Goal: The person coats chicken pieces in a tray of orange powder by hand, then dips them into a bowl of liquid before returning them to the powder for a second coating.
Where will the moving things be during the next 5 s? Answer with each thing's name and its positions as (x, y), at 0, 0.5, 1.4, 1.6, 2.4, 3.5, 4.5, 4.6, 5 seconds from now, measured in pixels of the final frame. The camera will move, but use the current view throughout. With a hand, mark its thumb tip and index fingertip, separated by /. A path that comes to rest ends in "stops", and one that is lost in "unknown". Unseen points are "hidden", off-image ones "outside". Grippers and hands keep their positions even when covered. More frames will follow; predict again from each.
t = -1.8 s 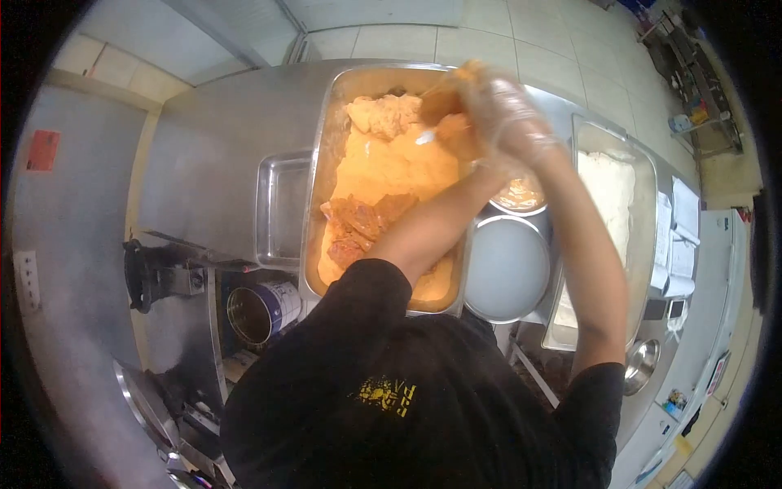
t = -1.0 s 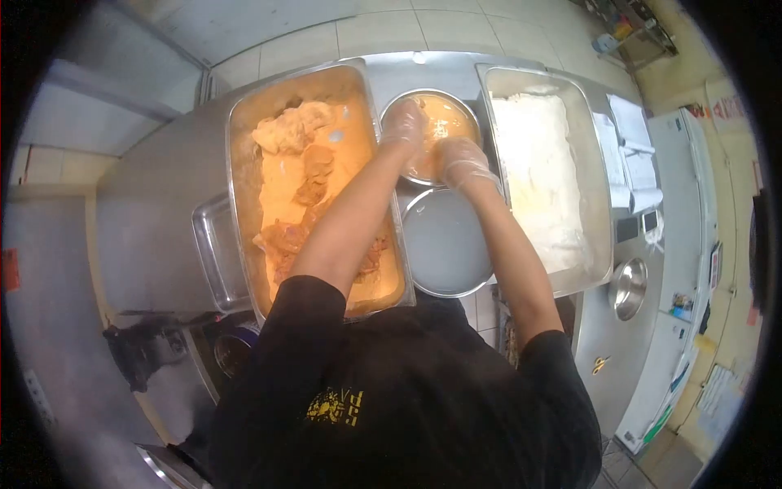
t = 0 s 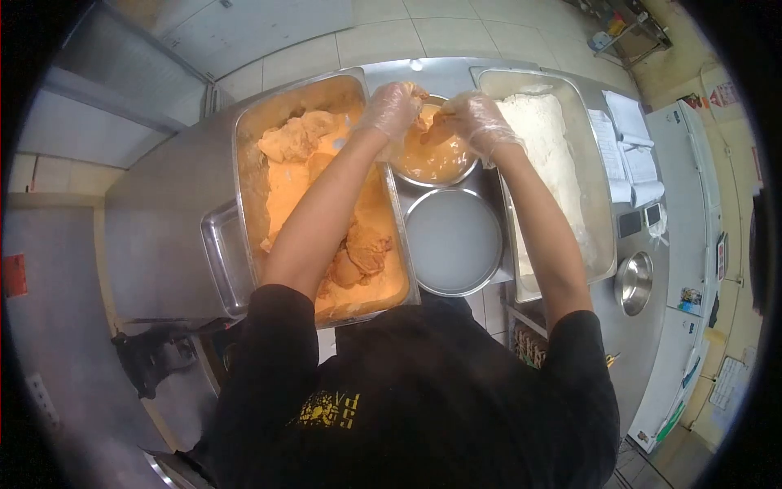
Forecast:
bunch of powder-coated chicken pieces: (281, 143) (281, 143) (281, 143) (281, 143) (281, 143) (281, 143) (290, 140) (289, 139) (258, 152)
bunch of powder-coated chicken pieces: (314, 127) (314, 127) (314, 127) (314, 127) (314, 127) (314, 127) (323, 130) (324, 131) (334, 145)
wet battered chicken piece: (422, 112) (418, 109) (424, 111) (370, 124) (301, 241) stops
wet battered chicken piece: (441, 125) (444, 116) (453, 104) (420, 101) (343, 227) stops
left hand: (420, 100)/(421, 96) (421, 99)/(423, 96) (412, 101)/(419, 96) (338, 114)/(352, 106) (278, 270)/(278, 249) (272, 140)/(278, 148) (280, 127)/(273, 132) (277, 129)/(271, 130) (252, 141)/(251, 142)
right hand: (442, 125)/(445, 121) (453, 105)/(452, 104) (444, 89)/(451, 92) (389, 87)/(399, 86) (324, 176)/(307, 166) (328, 126)/(345, 121) (332, 136)/(334, 135) (332, 140)/(335, 139) (328, 138)/(332, 134)

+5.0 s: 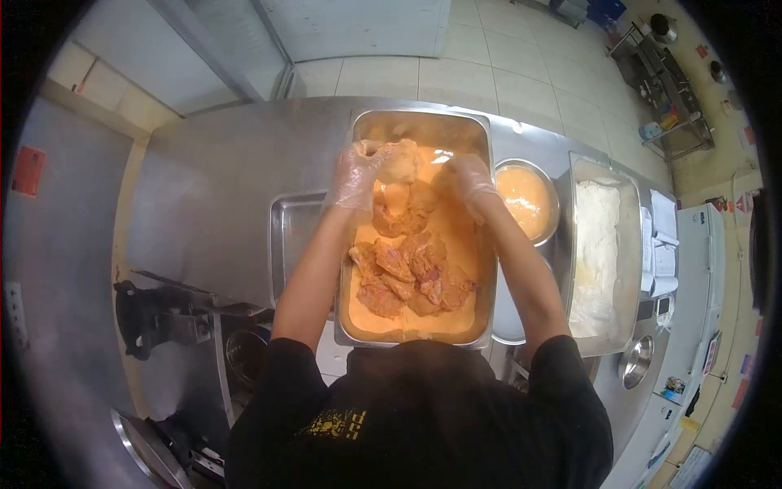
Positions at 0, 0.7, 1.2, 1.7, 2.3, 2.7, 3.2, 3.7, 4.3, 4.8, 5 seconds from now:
bunch of powder-coated chicken pieces: (392, 163) (405, 163) (402, 162) (398, 177) (398, 175) (402, 173) (402, 179) (392, 180) (399, 165) (423, 170) (425, 172)
bunch of powder-coated chicken pieces: (450, 181) (448, 224) (455, 231) (457, 230) (459, 228) (459, 227) (458, 229) (449, 199) (535, 187) (520, 207) (518, 202)
left hand: (394, 151)/(386, 149) (431, 189)/(424, 178) (424, 160)/(405, 146) (406, 161)/(387, 162) (408, 154)/(379, 161) (404, 171)/(399, 161) (415, 175)/(406, 167) (408, 147)/(400, 148) (418, 145)/(395, 146) (440, 145)/(414, 149) (438, 151)/(414, 155)
right hand: (447, 173)/(449, 169) (446, 212)/(447, 206) (468, 228)/(469, 225) (464, 226)/(468, 225) (464, 225)/(469, 227) (467, 228)/(467, 226) (465, 226)/(464, 225) (457, 191)/(458, 187) (538, 165)/(529, 179) (520, 194)/(526, 193) (514, 190)/(520, 190)

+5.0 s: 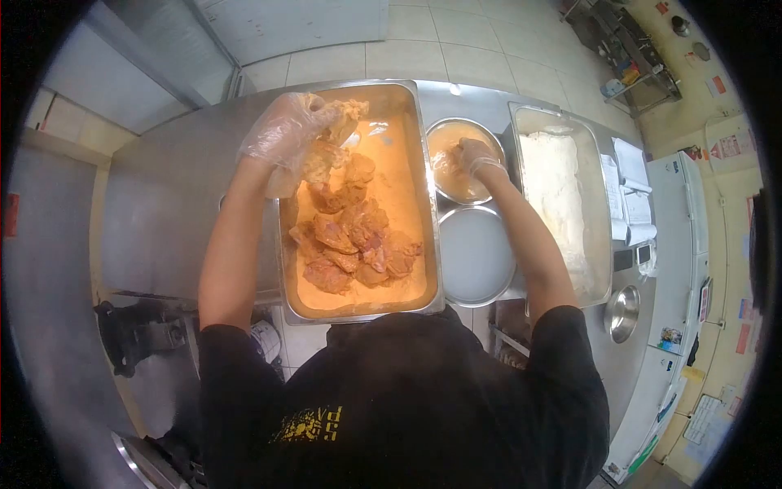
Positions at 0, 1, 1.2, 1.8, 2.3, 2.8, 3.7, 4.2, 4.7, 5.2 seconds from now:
bunch of powder-coated chicken pieces: (331, 136) (362, 135) (373, 127) (475, 127) (455, 157) (457, 161) (462, 155) (475, 147) (478, 141) (469, 145)
bunch of powder-coated chicken pieces: (459, 160) (451, 157) (450, 156) (483, 165) (486, 156) (496, 146) (499, 145) (501, 145) (500, 139) (489, 143)
left hand: (338, 112)/(321, 123) (372, 107)/(352, 112) (386, 104)/(365, 109) (483, 110)/(464, 109) (465, 148)/(453, 144) (466, 164)/(463, 162) (468, 144)/(455, 137) (487, 125)/(467, 125) (488, 126)/(468, 127) (480, 128)/(465, 132)
right hand: (453, 148)/(461, 148) (450, 150)/(449, 151) (449, 149)/(449, 149) (486, 137)/(487, 140) (496, 139)/(495, 143) (500, 125)/(499, 128) (504, 130)/(500, 133) (501, 126)/(499, 128) (499, 124)/(496, 125) (493, 124)/(494, 127)

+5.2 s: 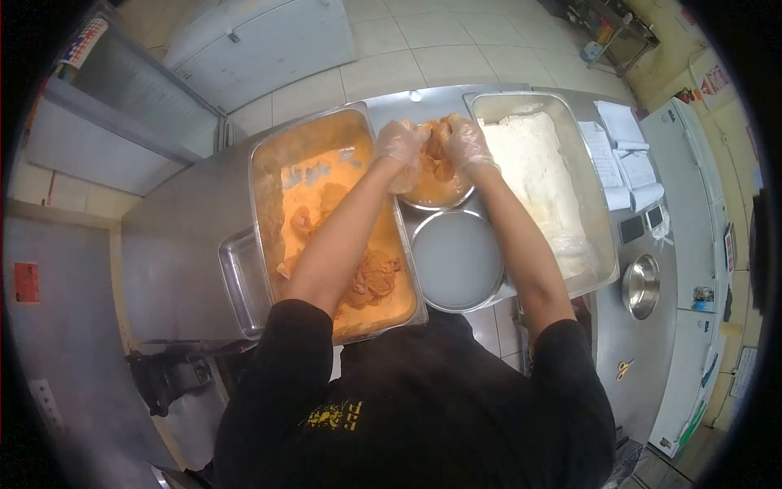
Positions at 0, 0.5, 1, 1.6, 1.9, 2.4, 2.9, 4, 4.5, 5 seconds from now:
bunch of powder-coated chicken pieces: (422, 152) (424, 159) (428, 155) (387, 154) (296, 243) stops
bunch of powder-coated chicken pieces: (441, 144) (440, 151) (447, 151) (420, 140) (343, 244) (335, 273) stops
left hand: (429, 131)/(418, 139) (429, 136)/(419, 140) (435, 137)/(425, 144) (392, 129)/(381, 136) (312, 208)/(300, 205) (250, 226)/(265, 200) (244, 221)/(257, 183) (323, 289)/(328, 285) (285, 299)/(276, 280) (293, 261)/(278, 262)
right hand: (440, 124)/(446, 126) (442, 126)/(446, 127) (447, 127)/(448, 129) (421, 118)/(423, 126) (331, 212)/(332, 204) (306, 245)/(306, 232) (288, 299)/(287, 290) (330, 194)/(323, 184) (359, 240)/(366, 212) (349, 200)/(359, 187)

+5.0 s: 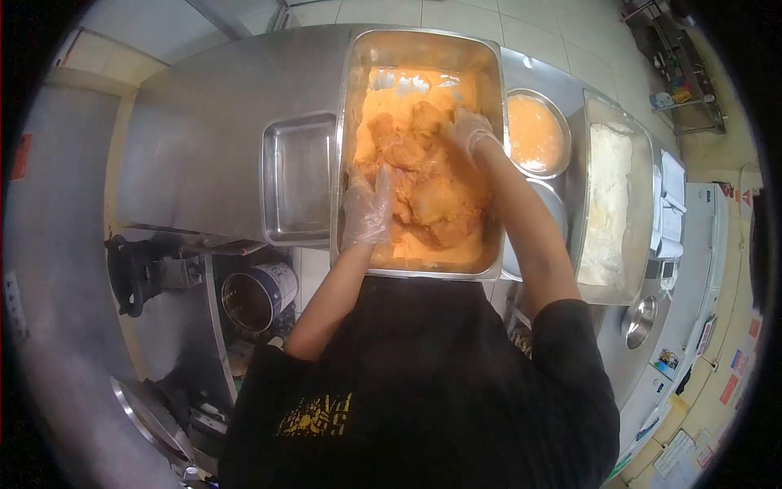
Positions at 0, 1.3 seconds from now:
left hand: (386, 169)/(354, 163) (376, 155)/(375, 166)
right hand: (445, 128)/(455, 119) (451, 184)/(463, 181)

